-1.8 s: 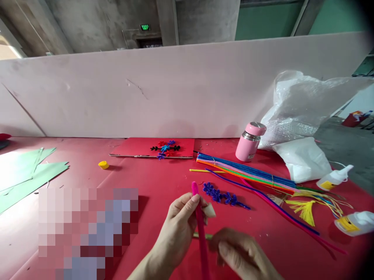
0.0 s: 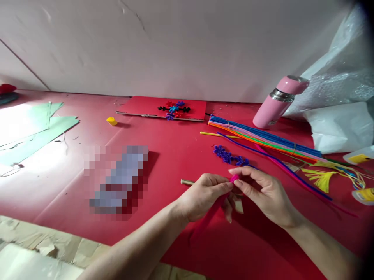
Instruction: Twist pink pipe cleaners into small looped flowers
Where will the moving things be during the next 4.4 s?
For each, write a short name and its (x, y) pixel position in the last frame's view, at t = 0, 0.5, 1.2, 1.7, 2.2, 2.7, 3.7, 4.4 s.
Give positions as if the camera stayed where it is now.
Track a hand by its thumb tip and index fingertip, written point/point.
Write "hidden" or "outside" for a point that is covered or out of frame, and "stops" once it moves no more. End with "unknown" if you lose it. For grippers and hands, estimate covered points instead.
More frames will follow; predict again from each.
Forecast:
pink pipe cleaner: (220, 201) (220, 204) (221, 204) (219, 204) (233, 180) (236, 178) (248, 179) (251, 179)
left hand: (237, 182)/(246, 199) (236, 181)/(241, 200) (239, 183)/(243, 199) (236, 179)/(240, 196) (241, 180)/(235, 199) (239, 175)/(241, 194) (243, 185)/(247, 205) (245, 194)/(251, 209)
right hand: (237, 181)/(232, 174) (239, 176)/(236, 164) (242, 173)/(244, 163) (238, 175)/(238, 165) (241, 175)/(239, 162) (249, 168)/(240, 155) (250, 182)/(243, 189) (274, 149)/(270, 149)

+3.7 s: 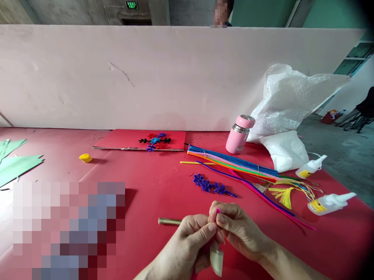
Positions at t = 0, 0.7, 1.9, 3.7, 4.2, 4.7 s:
pink pipe cleaner: (218, 212) (224, 211) (201, 240) hidden hidden hidden
left hand: (215, 219)/(221, 242) (220, 228)/(227, 244) (212, 214)/(226, 227) unknown
right hand: (218, 217)/(214, 224) (238, 179)/(235, 179) (219, 202)/(218, 213) unknown

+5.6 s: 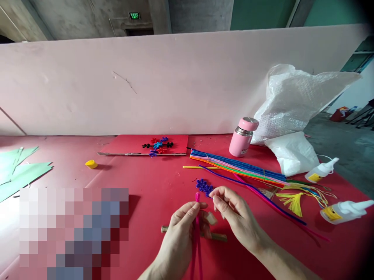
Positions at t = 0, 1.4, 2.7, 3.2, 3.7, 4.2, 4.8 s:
pink pipe cleaner: (197, 228) (204, 226) (199, 205) (201, 207) (209, 214) (207, 216) (202, 212)
left hand: (201, 204)/(209, 207) (202, 199)/(205, 206) (204, 204)/(202, 221) (203, 206)/(202, 223) (206, 209)/(206, 225) (205, 211)/(202, 228) (205, 209)/(201, 225)
right hand: (214, 196)/(211, 201) (212, 211)/(217, 221) (207, 214)/(211, 210) (210, 212)/(213, 202) (213, 207)/(209, 203) (215, 213)/(208, 211) (210, 211)/(210, 208)

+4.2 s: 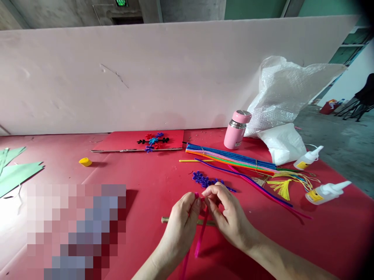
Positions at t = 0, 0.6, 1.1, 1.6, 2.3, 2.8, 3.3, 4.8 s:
left hand: (201, 199)/(198, 214) (201, 198)/(197, 212) (204, 201)/(197, 218) (200, 198)/(202, 213) (204, 200)/(207, 214) (203, 199)/(203, 215) (204, 202)/(207, 217) (205, 204)/(204, 223)
right hand: (210, 201)/(204, 199) (206, 198)/(205, 196) (205, 199)/(204, 191) (206, 203)/(203, 186) (206, 202)/(205, 192) (208, 194)/(204, 185) (208, 196)/(206, 187) (210, 201)/(207, 191)

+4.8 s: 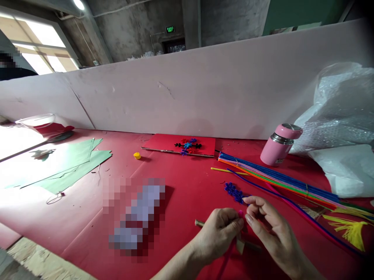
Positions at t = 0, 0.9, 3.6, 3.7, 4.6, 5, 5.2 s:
pink pipe cleaner: (241, 215) (239, 223) (251, 223) (243, 216) (243, 215) (244, 217) (244, 219)
left hand: (247, 216)/(244, 236) (245, 226)/(242, 239) (245, 237)/(241, 247) (245, 228)/(237, 238) (246, 213)/(253, 227) (249, 216)/(258, 231) (249, 217)/(259, 234)
right hand: (249, 215)/(246, 203) (258, 237)/(234, 226) unknown

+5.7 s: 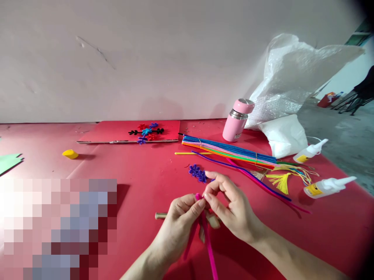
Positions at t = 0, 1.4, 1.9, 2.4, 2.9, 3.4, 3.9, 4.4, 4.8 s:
pink pipe cleaner: (200, 203) (191, 196) (194, 196) (195, 196) (198, 195) stops
left hand: (207, 200)/(215, 210) (196, 192)/(197, 198) (198, 194)/(198, 207) (200, 195)/(200, 209) (203, 196)/(199, 210) (203, 197)/(201, 207) (201, 194)/(198, 207) stops
right hand: (210, 196)/(207, 177) (203, 212)/(202, 195) (203, 205)/(203, 187) (202, 207)/(201, 191) (207, 198)/(206, 179) (209, 194)/(210, 177) (207, 199)/(207, 182) (208, 201)/(207, 184) (209, 204)/(207, 187)

